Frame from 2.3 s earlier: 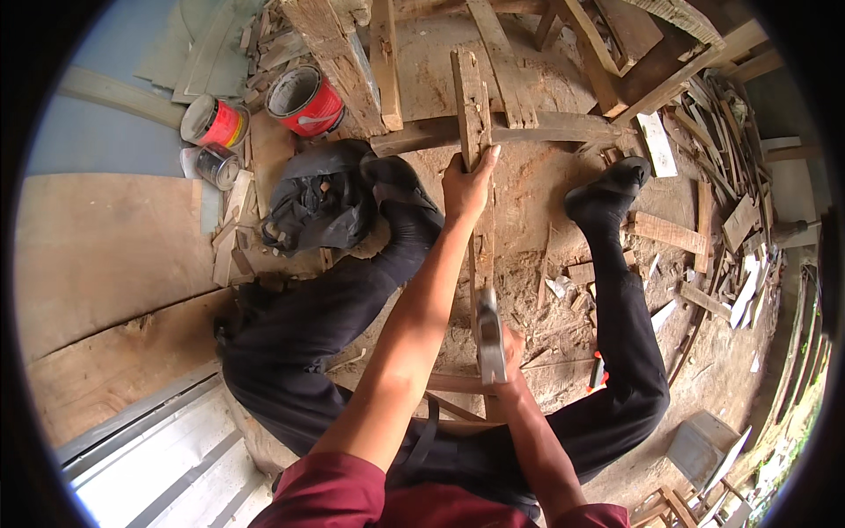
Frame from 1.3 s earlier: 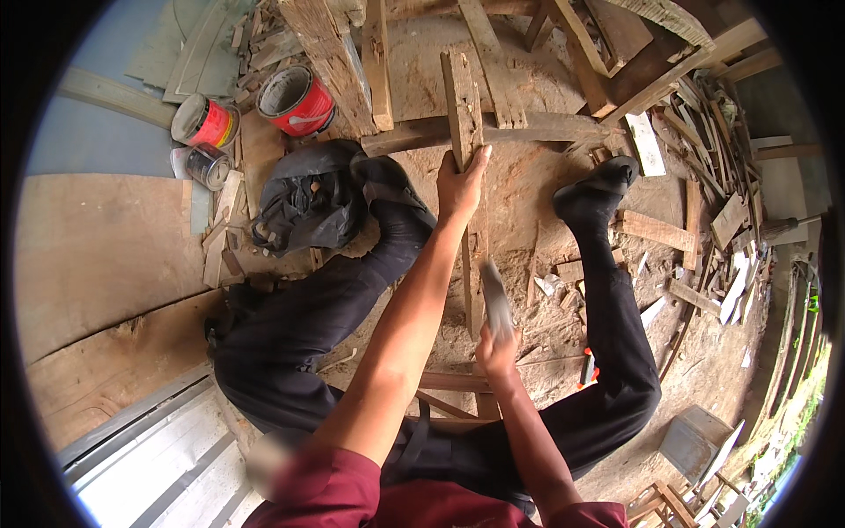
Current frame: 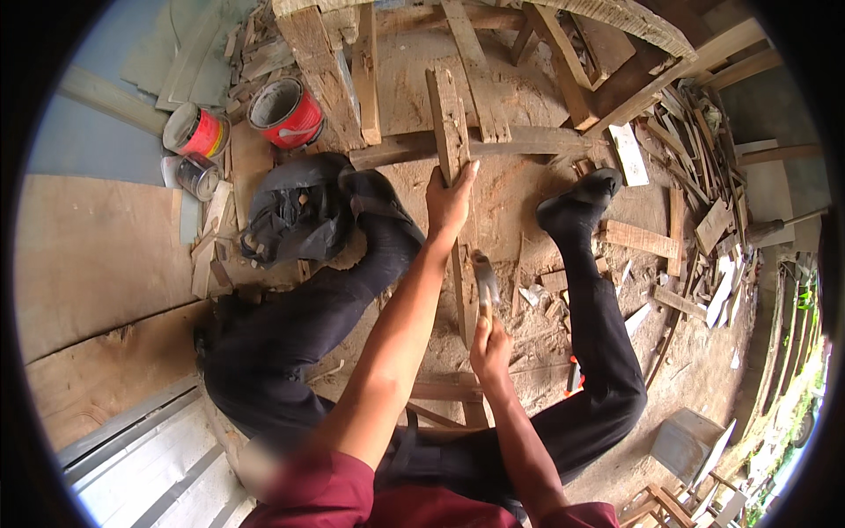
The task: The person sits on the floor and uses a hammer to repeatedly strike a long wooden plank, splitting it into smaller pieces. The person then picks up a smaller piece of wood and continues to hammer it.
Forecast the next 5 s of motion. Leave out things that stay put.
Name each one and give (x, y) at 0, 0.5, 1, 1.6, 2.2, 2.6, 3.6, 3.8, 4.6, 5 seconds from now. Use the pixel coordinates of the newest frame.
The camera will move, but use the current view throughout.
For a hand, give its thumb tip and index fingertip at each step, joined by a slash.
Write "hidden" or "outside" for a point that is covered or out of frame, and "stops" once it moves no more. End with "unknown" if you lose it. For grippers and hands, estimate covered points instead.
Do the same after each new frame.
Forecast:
long weathered wooden plank: (461, 218) (464, 217) (464, 222) (465, 220) (465, 219) (464, 219) (465, 215) (469, 217) (490, 221) (401, 200)
claw hammer with wooden handle: (486, 304) (516, 353) (492, 308) (496, 340) (516, 368) (496, 310) (523, 334) (475, 304) (527, 297) (518, 310)
left hand: (475, 161)/(466, 165) (477, 163)/(467, 167) (480, 164)/(468, 168) (480, 165)/(468, 170) (478, 166)/(467, 169) (479, 164)/(466, 169) (477, 162)/(466, 166) (482, 166)/(469, 169) (510, 191)/(474, 171) (437, 201)/(391, 166)
right hand: (481, 323)/(480, 328) (514, 318)/(497, 335) (484, 318)/(478, 334) (485, 338)/(482, 335) (502, 335)/(489, 342) (485, 320)/(484, 339) (504, 335)/(492, 339) (476, 318)/(478, 321) (500, 308)/(508, 321) (504, 309)/(490, 314)

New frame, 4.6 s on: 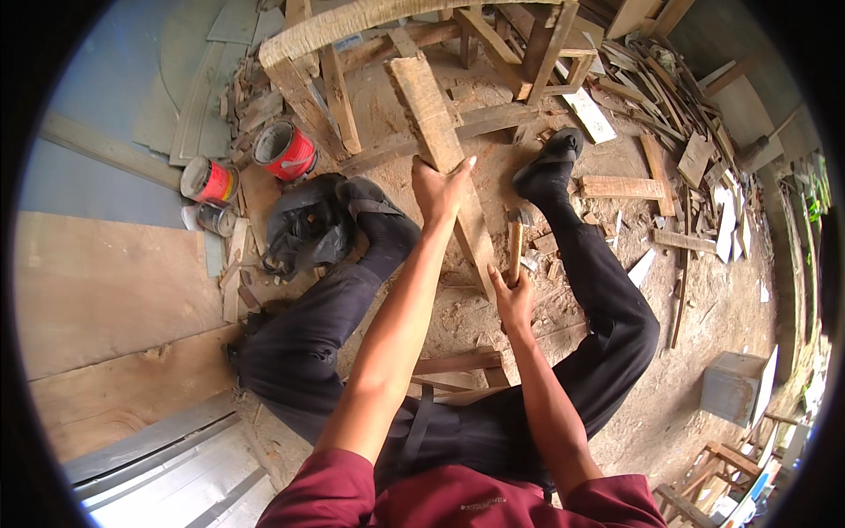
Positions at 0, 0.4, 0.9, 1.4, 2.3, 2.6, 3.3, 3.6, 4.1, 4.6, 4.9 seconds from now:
long weathered wooden plank: (461, 191) (375, 180) (367, 303) (371, 276) (433, 232) (436, 215) (437, 209) stops
claw hammer with wooden handle: (515, 253) (506, 263) (509, 274) (497, 288) (518, 263) (518, 254) (500, 237) (499, 244) (478, 297) (477, 327) (487, 321)
left hand: (468, 161)/(436, 154) (392, 163)/(359, 152) (397, 338)/(369, 295) (340, 277)/(324, 269) (420, 165)/(407, 151) (419, 156)/(398, 154) (413, 159)/(403, 156) (415, 121)/(380, 126) (428, 128)/(404, 133) (428, 133)/(400, 132) (429, 134)/(396, 128)
right hand: (492, 268)/(504, 281) (491, 263)/(485, 275) (495, 258)/(482, 268) (482, 278)/(478, 281) (504, 256)/(502, 271) (506, 251)/(506, 264) (491, 252)/(489, 267) (486, 258)/(484, 277) (479, 302)/(488, 305) (466, 308)/(479, 312) (471, 303)/(478, 304)

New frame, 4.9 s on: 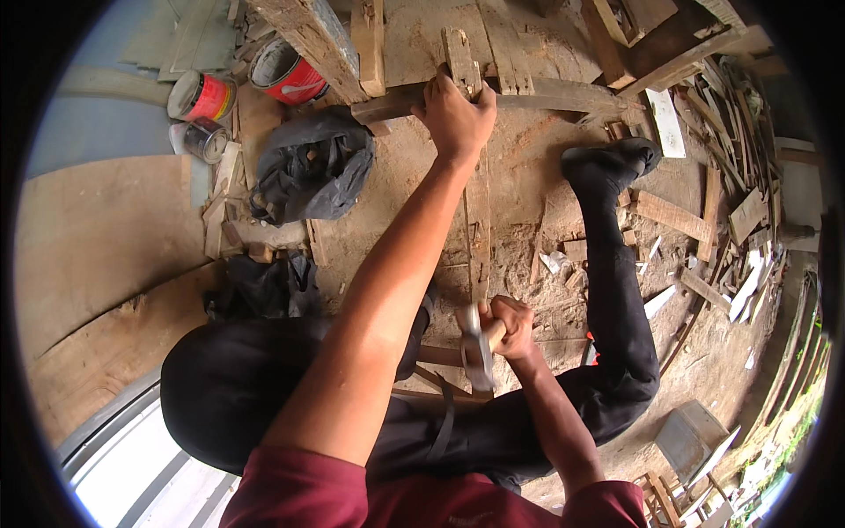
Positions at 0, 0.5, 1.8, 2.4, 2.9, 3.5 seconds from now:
claw hammer with wooden handle: (491, 337) (512, 293) (498, 298) (507, 286) (504, 290) (523, 283)
right hand: (480, 312)/(486, 313) (497, 294)/(502, 296) (504, 297)/(506, 299) (515, 296)/(514, 288) (506, 294)/(505, 289) (513, 291)/(516, 294)

